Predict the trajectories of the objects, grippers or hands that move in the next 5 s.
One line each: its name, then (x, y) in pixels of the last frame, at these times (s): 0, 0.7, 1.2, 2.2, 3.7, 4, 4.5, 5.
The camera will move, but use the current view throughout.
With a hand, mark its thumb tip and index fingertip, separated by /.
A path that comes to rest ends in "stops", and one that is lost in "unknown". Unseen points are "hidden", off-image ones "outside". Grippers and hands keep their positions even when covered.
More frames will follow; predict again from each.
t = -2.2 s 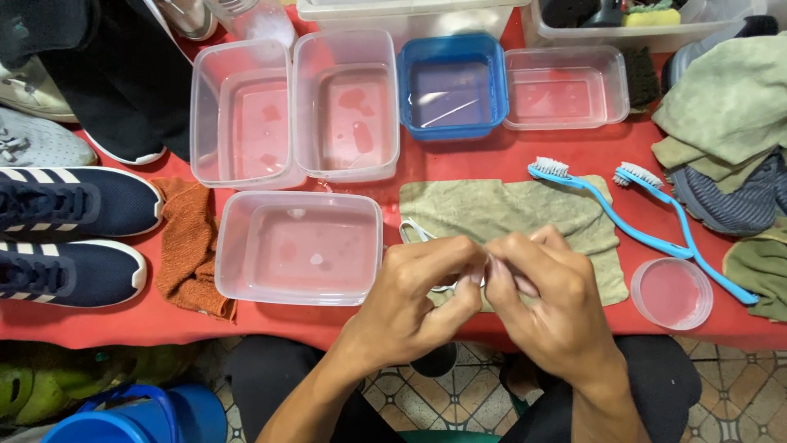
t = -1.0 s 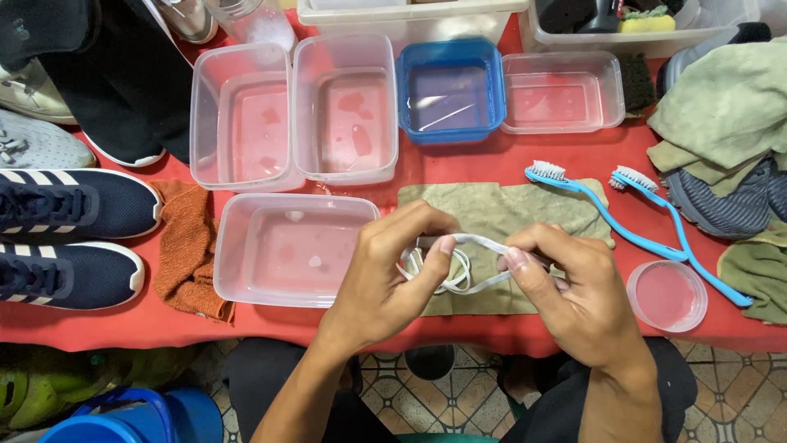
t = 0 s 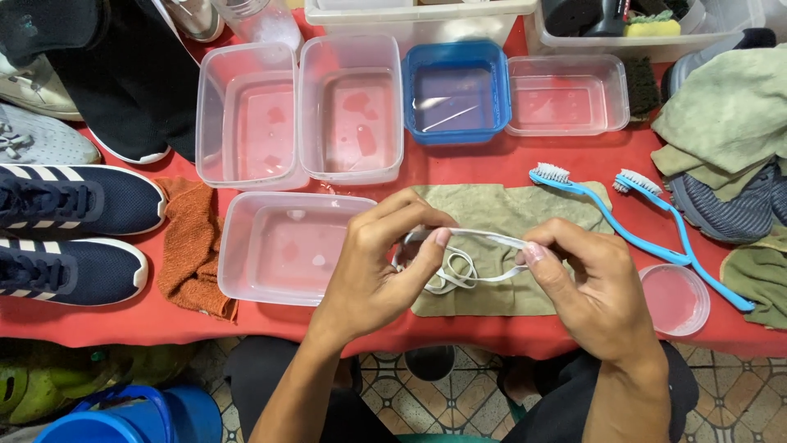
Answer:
white shoelace: (462, 258) (479, 265) (486, 265) (497, 272) (497, 268) (488, 261) (486, 253) (483, 260)
left hand: (447, 229)/(456, 240) (476, 248)/(471, 262) (484, 259)/(466, 279) (493, 276)/(475, 295) (493, 289)/(479, 310) (493, 299)/(478, 316) (497, 299)/(485, 315) (494, 293)/(479, 310)
right hand: (528, 249)/(520, 265) (502, 260)/(496, 276) (495, 266)/(503, 291) (499, 286)/(497, 302) (507, 307)/(512, 331) (507, 282)/(504, 303) (509, 284)/(506, 306) (507, 287)/(506, 311)

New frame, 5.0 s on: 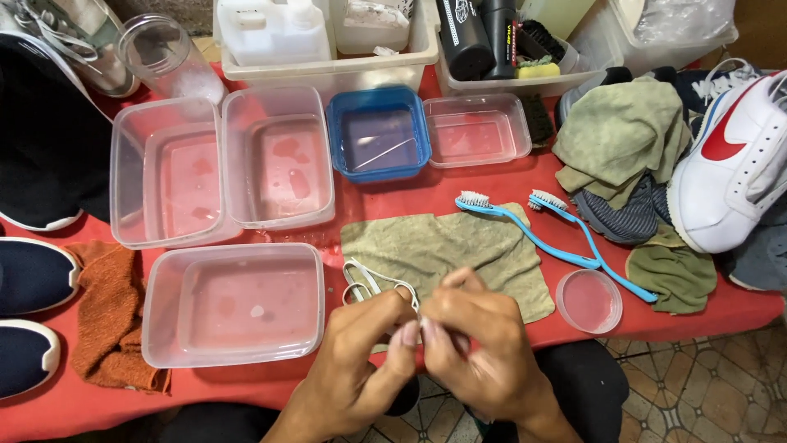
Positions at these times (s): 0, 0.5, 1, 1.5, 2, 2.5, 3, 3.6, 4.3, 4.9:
white shoelace: (403, 295) (409, 303) (409, 303) (405, 294) (392, 293) (401, 282) (405, 289) (415, 294) (416, 292) (411, 314)
left hand: (413, 327)/(404, 345) (390, 296)/(403, 300) (396, 298)/(397, 304) (392, 289)/(410, 269) (372, 271)/(367, 286) (409, 291)/(409, 243) (392, 281)/(393, 293) (402, 290)/(395, 311) (407, 310)/(390, 333) (403, 318)/(389, 339)
right hand: (427, 319)/(430, 341) (441, 295)/(428, 312) (422, 303)/(425, 318) (434, 293)/(434, 307) (447, 282)/(448, 298) (438, 293)/(434, 304) (441, 290)/(443, 303) (434, 288)/(434, 302) (421, 291)/(427, 311) (418, 326)/(424, 344)

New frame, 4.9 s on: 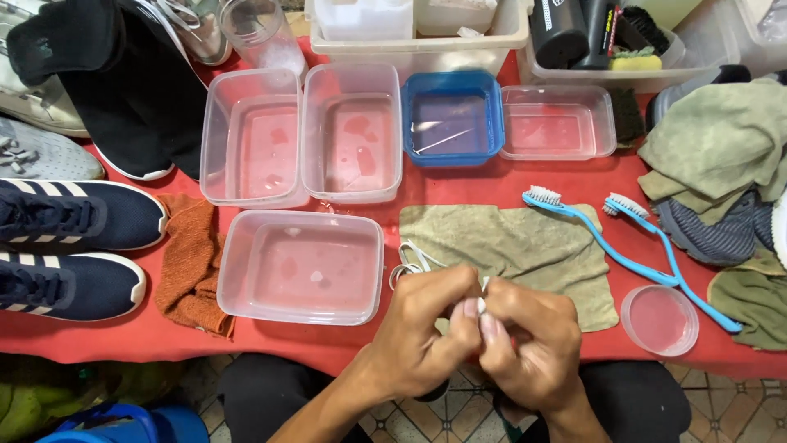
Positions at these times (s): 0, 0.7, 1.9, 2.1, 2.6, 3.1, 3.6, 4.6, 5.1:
white shoelace: (481, 300) (489, 310) (425, 287) (421, 292) (408, 288) (404, 289) (418, 281) (430, 280) (480, 294)
left hand: (476, 302)/(458, 321) (484, 324)/(467, 342) (491, 345)/(479, 364) (487, 355)/(484, 369) (480, 345)/(458, 360) (483, 349)/(464, 361) (481, 338)/(466, 349) (488, 336)/(472, 356) (463, 287)/(452, 305)
right hand: (486, 314)/(488, 333) (494, 334)/(503, 356) (500, 326)/(510, 340) (500, 330)/(498, 331) (494, 339)/(488, 351) (496, 350)/(493, 374) (493, 346)/(497, 363) (495, 323)/(520, 360) (521, 304)/(510, 312)

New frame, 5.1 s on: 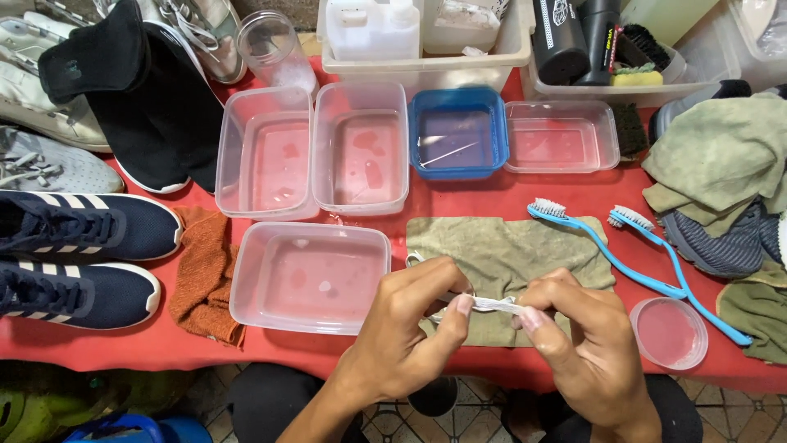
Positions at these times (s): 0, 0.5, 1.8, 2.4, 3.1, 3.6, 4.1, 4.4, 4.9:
white shoelace: (484, 304) (489, 308) (500, 299) (497, 306) (435, 286) (437, 289) (441, 293) (459, 304) (456, 306)
left hand: (468, 296)/(458, 314) (479, 304)/(476, 313) (494, 294)/(484, 310) (491, 313)/(475, 331) (488, 335)/(469, 354) (490, 348)/(477, 359) (484, 355)/(464, 370) (486, 353)/(459, 369) (493, 364)/(460, 382)
right hand: (526, 314)/(515, 322) (515, 312)/(497, 317) (525, 301)/(519, 311) (504, 301)/(504, 307) (504, 326)/(499, 338) (507, 322)/(495, 336) (507, 341)/(503, 365) (505, 372)/(496, 385) (511, 359)/(510, 383)

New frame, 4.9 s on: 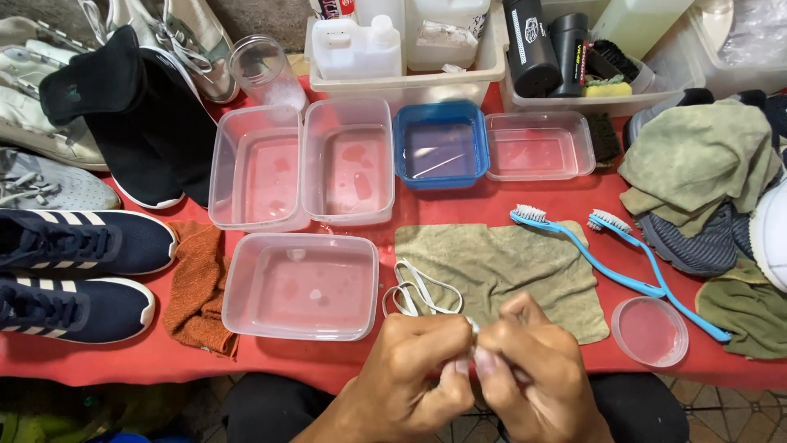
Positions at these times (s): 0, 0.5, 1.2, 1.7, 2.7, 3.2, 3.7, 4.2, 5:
white shoelace: (433, 303) (435, 301) (441, 299) (435, 298) (470, 308) (473, 302) (465, 306) (464, 311) (444, 289)
left hand: (467, 355)/(438, 374) (463, 353)/(437, 369) (455, 348)/(434, 366) (461, 347)/(437, 363) (461, 297)/(454, 317) (463, 294)/(469, 304) (460, 304)/(446, 322) (457, 314)/(436, 334) (458, 333)/(442, 349)
right hand: (485, 351)/(486, 375) (481, 352)/(478, 372) (476, 353)/(499, 388) (478, 356)/(472, 373) (480, 307)/(475, 326) (494, 304)/(491, 324) (475, 320)/(462, 323) (476, 317)/(462, 328) (476, 345)/(472, 367)

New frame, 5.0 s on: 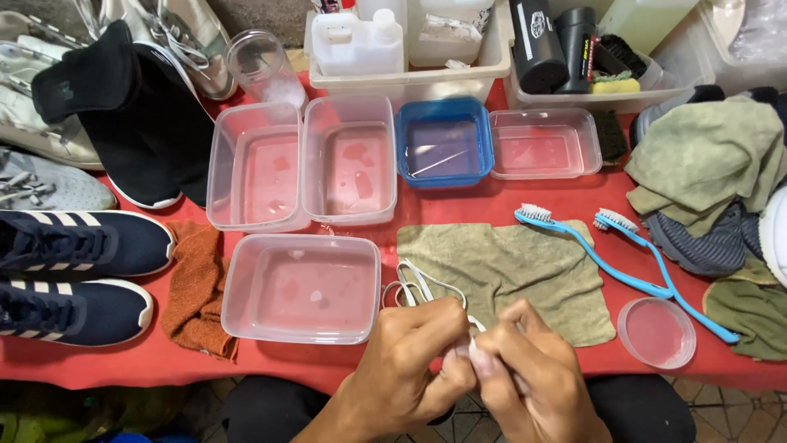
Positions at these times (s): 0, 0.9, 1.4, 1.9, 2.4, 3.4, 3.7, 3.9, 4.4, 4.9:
white shoelace: (450, 295) (437, 306) (435, 304) (443, 309) (447, 313) (443, 309) (449, 315) (446, 317) (483, 301) (464, 305)
left hand: (465, 342)/(448, 358) (468, 360)/(448, 375) (471, 365)/(454, 380) (468, 362)/(445, 381) (467, 368)/(448, 385) (472, 359)/(449, 378) (466, 366)/(443, 383) (477, 371)/(460, 388) (460, 294)/(444, 320) (451, 282)/(444, 310)
right hand: (484, 354)/(479, 376) (480, 343)/(506, 372) (482, 352)/(522, 386) (477, 360)/(493, 388) (482, 367)/(513, 399) (485, 349)/(506, 379) (480, 368)/(517, 407) (490, 354)/(513, 388) (529, 307)/(520, 323) (524, 297)/(495, 317)

